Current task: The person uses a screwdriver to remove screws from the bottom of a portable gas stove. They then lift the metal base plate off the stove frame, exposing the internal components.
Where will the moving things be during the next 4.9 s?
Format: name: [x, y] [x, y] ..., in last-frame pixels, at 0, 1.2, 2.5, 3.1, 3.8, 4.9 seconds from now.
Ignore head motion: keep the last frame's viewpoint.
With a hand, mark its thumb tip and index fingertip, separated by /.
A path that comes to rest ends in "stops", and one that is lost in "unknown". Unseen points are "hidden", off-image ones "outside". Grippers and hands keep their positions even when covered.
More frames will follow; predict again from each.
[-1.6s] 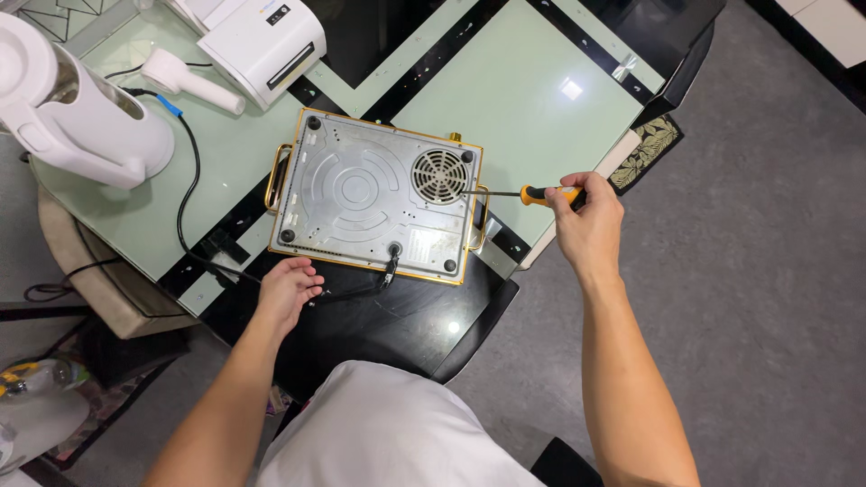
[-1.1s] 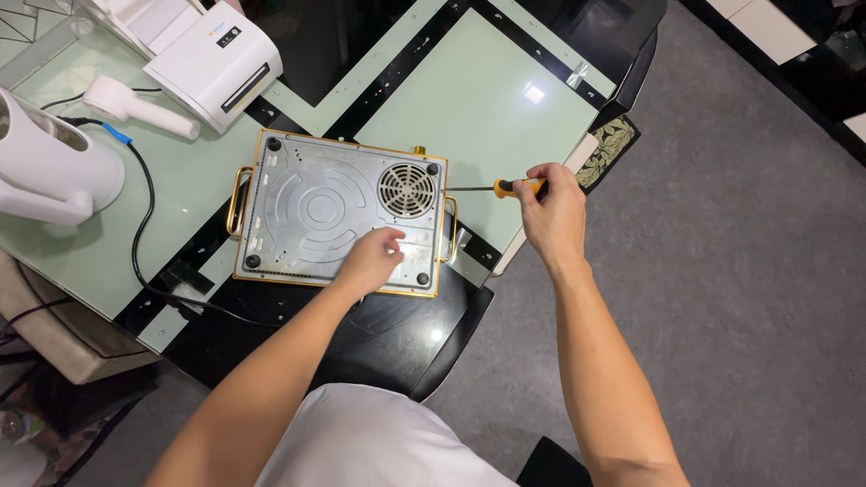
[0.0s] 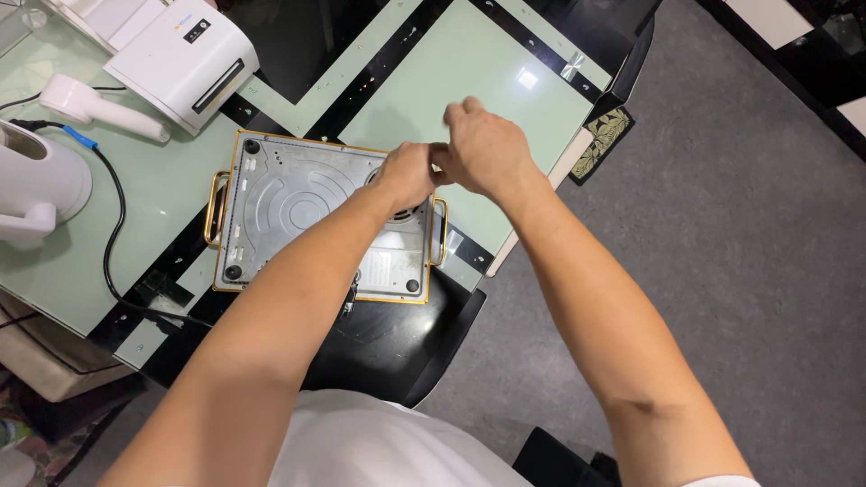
orange and black screwdriver: [441, 158] [453, 162] [450, 169] [448, 170] [447, 184] [253, 160]
left hand: [451, 178]/[445, 168] [445, 190]/[438, 179] [438, 201]/[430, 192] [412, 193]/[423, 190] [391, 232]/[386, 233] [274, 268]/[268, 265]
right hand: [443, 157]/[455, 127] [477, 161]/[460, 160] [443, 189]/[459, 140] [463, 167]/[454, 164] [462, 180]/[464, 158] [263, 151]/[272, 138]

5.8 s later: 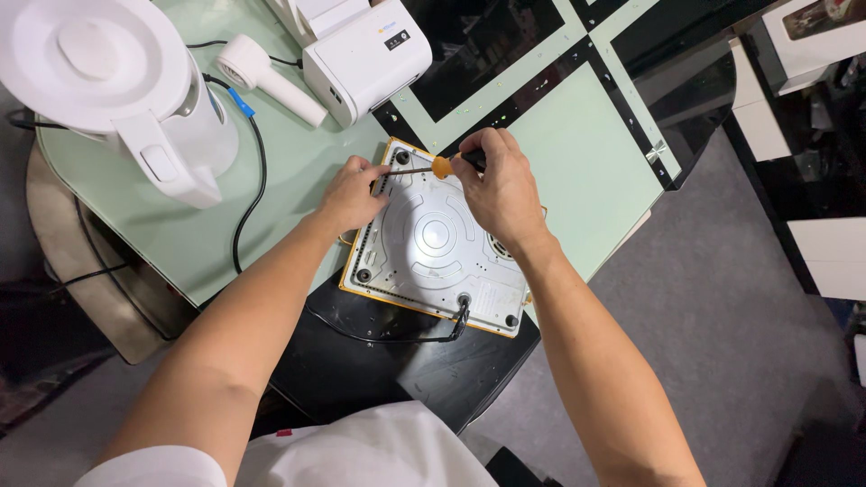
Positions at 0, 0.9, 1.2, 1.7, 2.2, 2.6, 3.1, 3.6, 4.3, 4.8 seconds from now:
orange and black screwdriver: [441, 166] [418, 158] [424, 154] [422, 147] [418, 158] [403, 136] [404, 145] [417, 152] [466, 147] [473, 153]
left hand: [385, 200]/[389, 170] [387, 199]/[389, 172] [387, 199]/[389, 175] [409, 178]/[403, 175] [410, 186]/[403, 179] [404, 185]/[391, 177] [407, 188]/[399, 178] [389, 193]/[393, 181] [386, 182]/[383, 187] [379, 186]/[375, 185]
right hand: [454, 162]/[468, 153] [429, 162]/[430, 151] [428, 138]/[447, 136] [404, 157]/[420, 113] [421, 140]/[444, 133] [412, 150]/[441, 139] [422, 126]/[409, 100] [428, 141]/[427, 138] [482, 136]/[489, 126] [495, 139]/[503, 132]

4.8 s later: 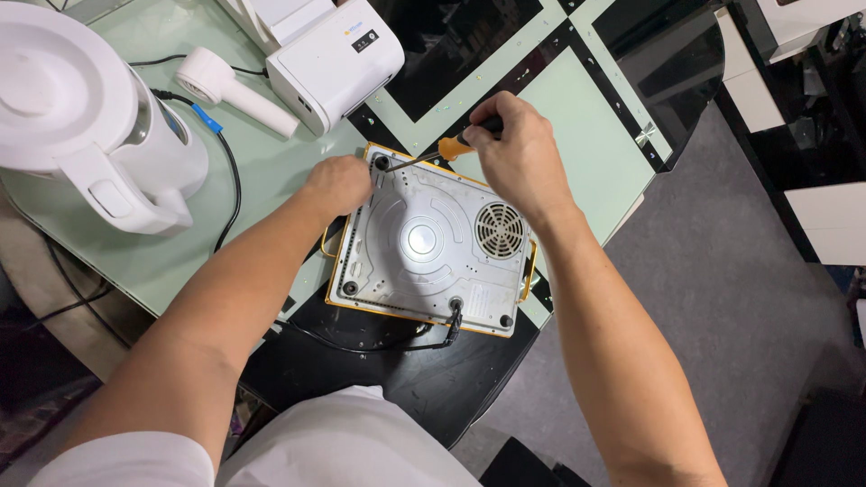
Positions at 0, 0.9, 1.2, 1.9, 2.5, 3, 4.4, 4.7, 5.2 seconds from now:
orange and black screwdriver: [449, 147] [478, 194] [496, 206] [497, 208] [489, 196] [476, 175] [470, 161] [470, 160] [417, 144]
left hand: [361, 183]/[357, 182] [359, 176]/[349, 171] [345, 171]/[346, 170] [343, 170]/[345, 173] [360, 259]/[354, 254] [367, 342]/[367, 343] [407, 201]/[396, 158] [408, 198]/[398, 158] [408, 152]/[403, 146]
right hand: [471, 131]/[479, 122] [503, 178]/[508, 176] [520, 193]/[527, 190] [522, 197]/[529, 195] [520, 184]/[526, 181] [509, 165]/[516, 163] [490, 147]/[501, 143] [488, 147]/[499, 140] [417, 121]/[420, 109]

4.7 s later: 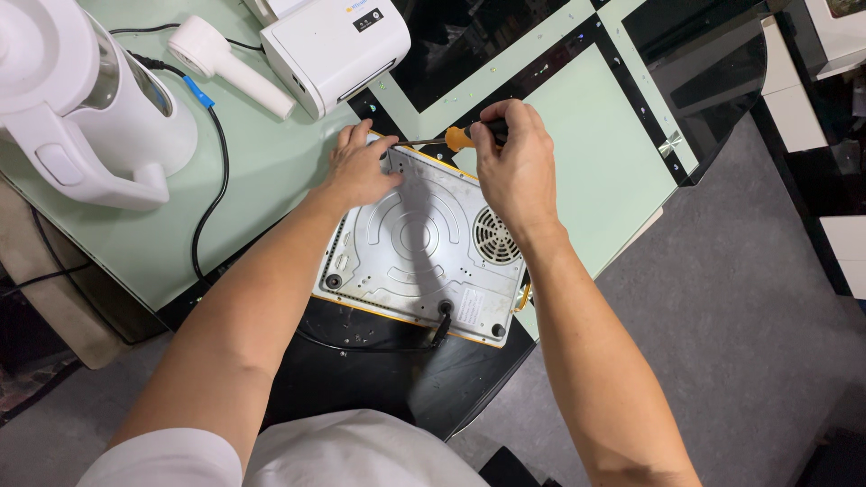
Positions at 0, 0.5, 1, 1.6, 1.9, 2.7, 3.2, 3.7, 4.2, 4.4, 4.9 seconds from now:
orange and black screwdriver: [456, 138] [401, 115] [422, 104] [407, 110] [416, 112] [411, 114] [418, 108] [434, 109] [493, 150] [506, 241] [510, 294]
left hand: [401, 182]/[395, 140] [401, 132]/[397, 126] [413, 127]/[406, 121] [404, 135]/[392, 129] [405, 140]/[390, 134] [404, 147]/[392, 133] [373, 144]/[375, 141] [366, 138]/[380, 146] [395, 185]/[393, 178] [379, 257]/[376, 252] [323, 346]/[325, 343]
right hand: [475, 126]/[488, 120] [402, 91]/[406, 79] [427, 80]/[458, 73] [425, 116]/[410, 88] [415, 74]/[435, 68] [406, 91]/[433, 72] [431, 96]/[432, 74] [463, 111]/[449, 106] [517, 158]/[530, 146] [541, 255]/[554, 248] [533, 311]/[548, 307]

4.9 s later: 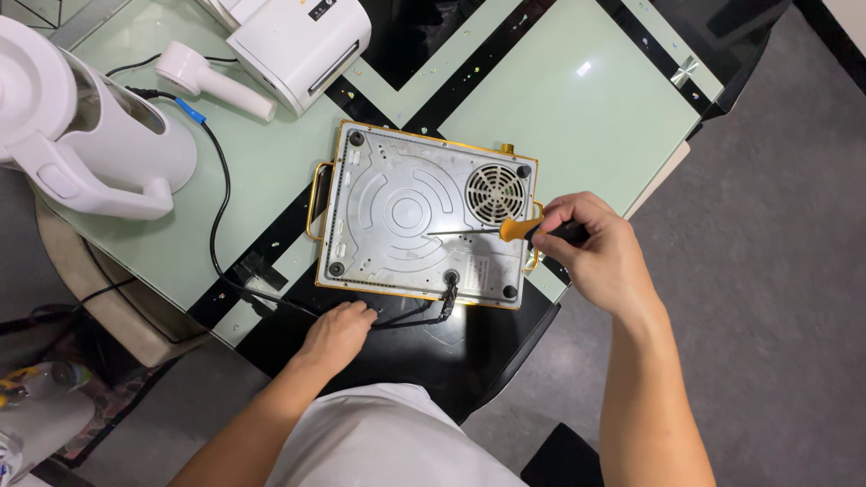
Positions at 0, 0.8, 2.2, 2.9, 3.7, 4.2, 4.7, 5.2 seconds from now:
orange and black screwdriver: [511, 230] [502, 135] [456, 127] [465, 109] [470, 96] [466, 114] [503, 133] [504, 275]
left hand: [366, 323]/[368, 320] [437, 176]/[443, 142] [451, 146]/[443, 144] [457, 147]/[444, 148] [453, 156]/[451, 151] [434, 165]/[437, 150] [429, 176]/[427, 170] [357, 339]/[359, 332]
right hand: [537, 242]/[550, 235] [512, 126]/[532, 116] [457, 111]/[477, 104] [446, 125]/[465, 80] [464, 111]/[480, 87] [476, 110]/[479, 91] [520, 141]/[528, 118] [533, 273]/[540, 262]

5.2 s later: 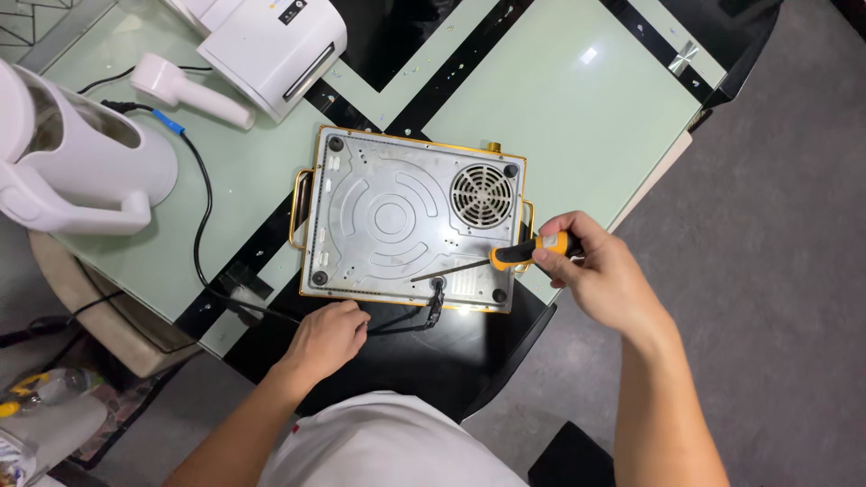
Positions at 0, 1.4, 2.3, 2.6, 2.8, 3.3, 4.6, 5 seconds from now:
orange and black screwdriver: [506, 256] [590, 137] [590, 129] [586, 127] [585, 126] [573, 129] [538, 124] [536, 125]
left hand: [363, 328]/[365, 321] [492, 181]/[511, 152] [493, 180]/[511, 153] [492, 181]/[511, 152] [492, 180]/[511, 151] [499, 174]/[511, 148] [518, 154]/[513, 146] [520, 157]/[512, 146]
right hand: [536, 252]/[543, 240] [612, 126]/[630, 120] [602, 118]/[620, 108] [599, 116]/[616, 106] [599, 116]/[616, 106] [582, 113]/[594, 112] [539, 110]/[569, 93] [537, 101]/[565, 91]

